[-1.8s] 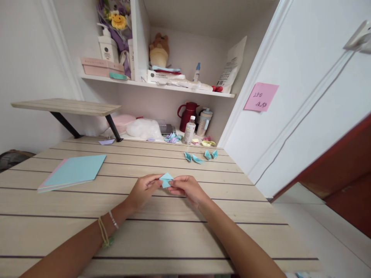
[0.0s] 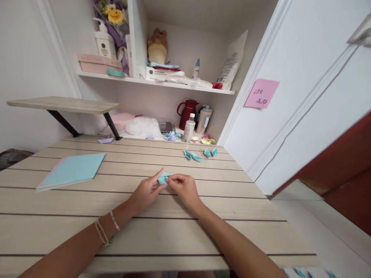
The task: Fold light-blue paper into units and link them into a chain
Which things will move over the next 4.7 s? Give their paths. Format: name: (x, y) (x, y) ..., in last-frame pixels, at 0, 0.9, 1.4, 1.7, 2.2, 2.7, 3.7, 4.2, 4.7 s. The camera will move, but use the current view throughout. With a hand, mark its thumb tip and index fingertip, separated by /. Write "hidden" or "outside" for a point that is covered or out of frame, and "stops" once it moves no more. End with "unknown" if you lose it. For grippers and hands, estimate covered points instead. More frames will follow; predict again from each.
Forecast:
small light-blue folded paper unit: (163, 178) (169, 176) (166, 179) (160, 173) (164, 179) (165, 179) (201, 150) stops
left hand: (165, 186)/(165, 168) (170, 193)/(167, 169) (166, 183)/(168, 174) (159, 174)/(159, 169) (162, 182)/(163, 176) (162, 181)/(162, 177) (149, 169)/(151, 159) (111, 171)/(101, 161) (92, 178)/(95, 176)
right hand: (168, 180)/(167, 183) (171, 180)/(170, 184) (167, 183)/(166, 186) (165, 182)/(167, 171) (168, 184)/(168, 180) (168, 183)/(167, 182) (212, 159)/(211, 151) (201, 166)/(201, 158) (198, 168)/(196, 166)

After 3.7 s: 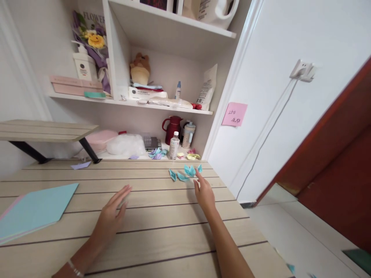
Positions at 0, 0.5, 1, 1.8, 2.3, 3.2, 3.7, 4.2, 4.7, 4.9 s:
light-blue paper sheet: (34, 208) (34, 208) (38, 211) (120, 180) (151, 185) (149, 185) (160, 181) stops
left hand: (129, 203)/(132, 190) (82, 211)/(72, 199) (57, 224)/(62, 219) (99, 193)/(97, 192) (135, 207)/(141, 186) (140, 189)/(135, 180) (152, 187)/(152, 183) stops
right hand: (196, 182)/(195, 173) (186, 191)/(186, 180) (184, 193)/(181, 190) (154, 207)/(154, 188) (160, 187)/(165, 176) (158, 186)/(166, 178) (160, 186)/(168, 177) (160, 185)/(168, 177) (160, 186)/(165, 179) (160, 186)/(165, 179)

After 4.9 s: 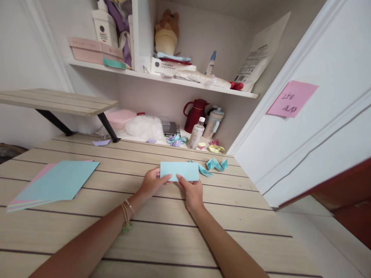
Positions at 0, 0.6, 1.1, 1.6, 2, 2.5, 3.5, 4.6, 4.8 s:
light-blue paper sheet: (180, 171) (179, 172) (178, 170) (174, 169) (173, 167) (173, 163) (177, 163) (181, 170) (178, 172)
left hand: (173, 177)/(172, 173) (173, 177)/(172, 173) (172, 175)/(170, 172) (169, 173)/(167, 171) (164, 168)/(162, 166) (173, 177)/(172, 177) (153, 162)/(152, 161) (170, 178)/(172, 173) (172, 179)/(171, 178)
right hand: (181, 176)/(186, 169) (180, 177)/(184, 170) (186, 173)/(183, 178) (196, 171)/(185, 171) (176, 179)/(175, 177) (177, 177)/(174, 176) (179, 176)/(177, 176) (181, 176)/(180, 175) (178, 177)/(181, 174)

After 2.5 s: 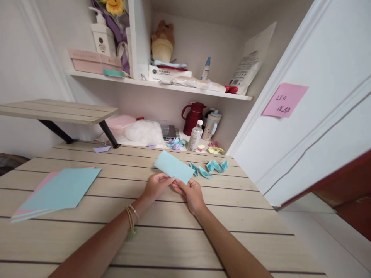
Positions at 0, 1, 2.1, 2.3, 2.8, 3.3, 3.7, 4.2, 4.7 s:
light-blue paper sheet: (174, 167) (178, 167) (182, 173) (178, 176) (178, 176) (178, 177) (178, 177) (175, 168) (176, 169)
left hand: (174, 180)/(173, 181) (154, 166)/(153, 165) (171, 182)/(173, 177) (173, 183)/(172, 181) (174, 184)/(173, 180) (172, 178)/(172, 183) (172, 178)/(172, 183) (171, 175)/(173, 177) (171, 175)/(173, 178)
right hand: (178, 181)/(175, 180) (180, 180)/(179, 180) (182, 179)/(181, 178) (179, 181)/(182, 178) (179, 181)/(187, 170) (178, 182)/(186, 171) (179, 181)/(188, 169) (178, 182)/(186, 169) (178, 181)/(184, 173)

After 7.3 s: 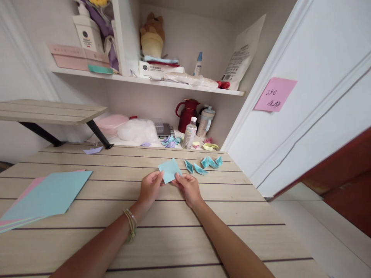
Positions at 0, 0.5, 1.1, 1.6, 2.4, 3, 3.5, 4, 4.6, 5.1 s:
left hand: (166, 174)/(167, 175) (170, 176)/(169, 175) (173, 180)/(171, 172) (170, 180)/(170, 180) (164, 173)/(167, 168) (166, 175)/(167, 169) (169, 181)/(169, 170) (166, 175)/(166, 173) (172, 182)/(172, 177) (171, 180)/(171, 177)
right hand: (177, 176)/(179, 180) (184, 171)/(179, 178) (183, 171)/(180, 174) (174, 179)/(176, 166) (171, 184)/(171, 179) (170, 185)/(169, 181) (177, 176)/(179, 175) (171, 182)/(173, 179) (179, 175)/(181, 177) (179, 174)/(178, 173)

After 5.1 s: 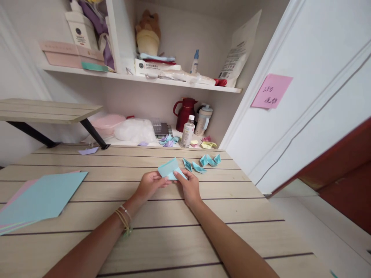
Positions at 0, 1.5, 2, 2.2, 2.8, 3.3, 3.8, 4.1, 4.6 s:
light-blue paper sheet: (170, 169) (164, 168) (163, 165) (160, 161) (164, 168) (170, 167) (173, 169) stops
left hand: (169, 179)/(169, 176) (167, 177)/(168, 176) (167, 175)/(167, 176) (162, 170)/(162, 175) (155, 167)/(158, 164) (166, 177)/(167, 172) (171, 185)/(170, 176) (171, 184)/(169, 177) (170, 182)/(163, 165)
right hand: (177, 173)/(176, 172) (174, 175)/(173, 170) (183, 168)/(175, 175) (178, 171)/(172, 176) (171, 181)/(180, 162) (177, 174)/(178, 175) (178, 174)/(182, 177) stops

